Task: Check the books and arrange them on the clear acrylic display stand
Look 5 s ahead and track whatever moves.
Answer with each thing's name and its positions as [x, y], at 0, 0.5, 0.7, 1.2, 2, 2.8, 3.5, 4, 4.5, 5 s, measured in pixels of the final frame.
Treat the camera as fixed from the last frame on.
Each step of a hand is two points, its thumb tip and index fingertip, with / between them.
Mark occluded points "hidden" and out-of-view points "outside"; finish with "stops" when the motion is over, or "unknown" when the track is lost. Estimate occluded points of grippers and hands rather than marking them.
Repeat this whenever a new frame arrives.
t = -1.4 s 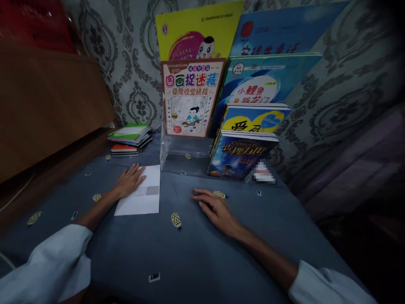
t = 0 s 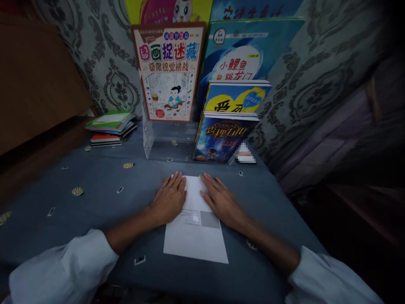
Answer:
white booklet with gray lines: [194, 217] [195, 217] [196, 217] [195, 216] [190, 206] [190, 209] [190, 212] [191, 214] [191, 213] [194, 206]
left hand: [185, 192]/[186, 179] [187, 192]/[186, 179] [189, 193]/[186, 179] [189, 196]/[197, 184] [188, 199]/[185, 180] [190, 198]/[199, 183] [194, 206]/[214, 206] [194, 210]/[206, 200] [171, 238]/[186, 207] [176, 244]/[193, 219]
right hand: [200, 193]/[196, 178] [205, 194]/[199, 180] [205, 194]/[199, 180] [204, 193]/[199, 180] [201, 192]/[198, 178] [207, 189]/[201, 173] [212, 187]/[206, 170] [209, 190]/[204, 176] [205, 194]/[201, 179] [198, 196]/[191, 184]

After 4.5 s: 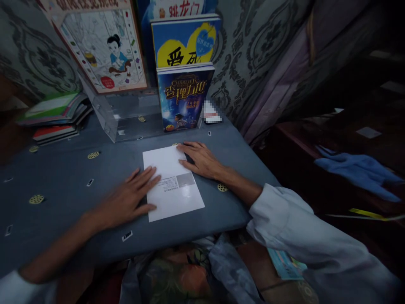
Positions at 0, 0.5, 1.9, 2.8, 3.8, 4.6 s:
white booklet with gray lines: [170, 181] [171, 173] [165, 161] [180, 166] [165, 159] [166, 158]
left hand: [155, 207]/[163, 176] [160, 210]/[171, 184] [155, 193]/[163, 167] [188, 209]/[198, 173] [179, 165]/[182, 152] [167, 197]/[170, 163]
right hand: [180, 160]/[175, 148] [173, 164]/[165, 155] [173, 163]/[169, 146] [177, 153]/[169, 148] [179, 147]/[169, 142] [175, 163]/[168, 147]

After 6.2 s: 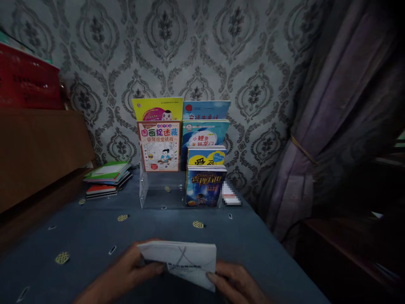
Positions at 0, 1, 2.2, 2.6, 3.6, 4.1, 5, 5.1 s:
white booklet with gray lines: [184, 262] [164, 163] [161, 152] stops
left hand: [163, 265]/[171, 248] [149, 168]/[150, 161] [148, 152]/[143, 144] [147, 145]/[145, 146] [147, 145]/[147, 142] [147, 145]/[144, 147] [147, 147]/[144, 153] [147, 147]/[144, 153]
right hand: [209, 273]/[206, 288] [180, 170]/[181, 176] [179, 145]/[176, 145] unknown

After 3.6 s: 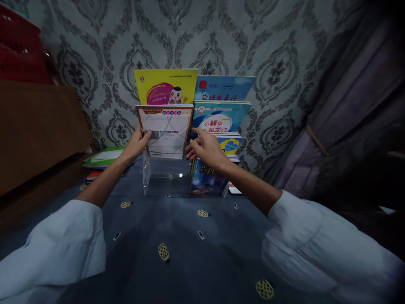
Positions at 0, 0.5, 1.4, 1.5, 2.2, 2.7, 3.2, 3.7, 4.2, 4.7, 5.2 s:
green book with white text panel: [104, 157] [104, 157] [104, 157] [104, 157] [104, 157] [111, 155] [111, 156] [110, 160] [110, 166] [114, 198] [115, 203]
left hand: [151, 130]/[150, 126] [150, 130]/[147, 132] [151, 132]/[147, 139] [151, 132]/[147, 139] [150, 133]/[148, 136] [124, 163]/[116, 155] [120, 171]/[116, 163] [112, 171]/[114, 171] [108, 182]/[116, 172] [115, 217]/[118, 208] [117, 193]/[115, 184]
right hand: [190, 141]/[188, 128] [185, 144]/[181, 132] [177, 187]/[172, 173] [177, 190]/[171, 176] [180, 214]/[176, 203] [181, 215]/[176, 205] [182, 214]/[175, 210] [181, 215]/[175, 214] stops

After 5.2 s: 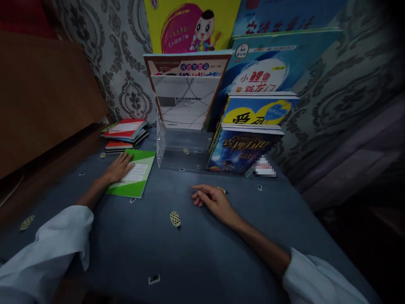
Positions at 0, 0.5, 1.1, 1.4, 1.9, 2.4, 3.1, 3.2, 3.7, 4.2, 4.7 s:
green book with white text panel: [132, 172] [129, 190] [140, 208] [170, 219] [210, 237] [212, 235] [211, 230] [210, 232] [212, 233] [209, 234] [213, 235]
left hand: [133, 164]/[131, 156] [130, 179]/[129, 169] [141, 195]/[137, 182] [166, 201]/[159, 186] [200, 207]/[197, 203] [203, 206]/[205, 195] [196, 199]/[195, 187] [195, 199]/[194, 187] [195, 198]/[197, 187] [211, 202]/[215, 190] [233, 218]/[242, 208]
right hand: [194, 191]/[188, 190] [195, 193]/[188, 190] [194, 203]/[183, 199] [191, 215]/[180, 209] [202, 207]/[193, 194] [208, 205]/[210, 185] [216, 206]/[216, 187] [216, 205]/[217, 187] [225, 196]/[219, 185] [227, 196]/[220, 185] [229, 191]/[221, 186]

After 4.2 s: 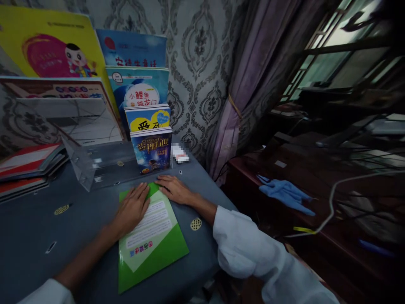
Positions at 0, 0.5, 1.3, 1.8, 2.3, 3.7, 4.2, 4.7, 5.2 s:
green book with white text panel: [147, 228] [148, 227] [150, 223] [149, 221] [149, 221] [151, 211] [151, 205] [153, 204] [154, 204]
left hand: [147, 200]/[150, 188] [163, 204]/[169, 193] [171, 267]/[196, 252] [174, 267]/[192, 253] [174, 268]/[193, 253] [147, 255]/[145, 224] [150, 230]/[148, 209] [142, 204]/[142, 194] [142, 204]/[143, 194]
right hand: [159, 189]/[154, 183] [159, 184]/[155, 182] [157, 192]/[155, 182] [127, 233]/[114, 228] [142, 199]/[139, 187] [156, 206]/[149, 195] [149, 200]/[142, 192] [156, 184]/[151, 177] [158, 183]/[154, 177]

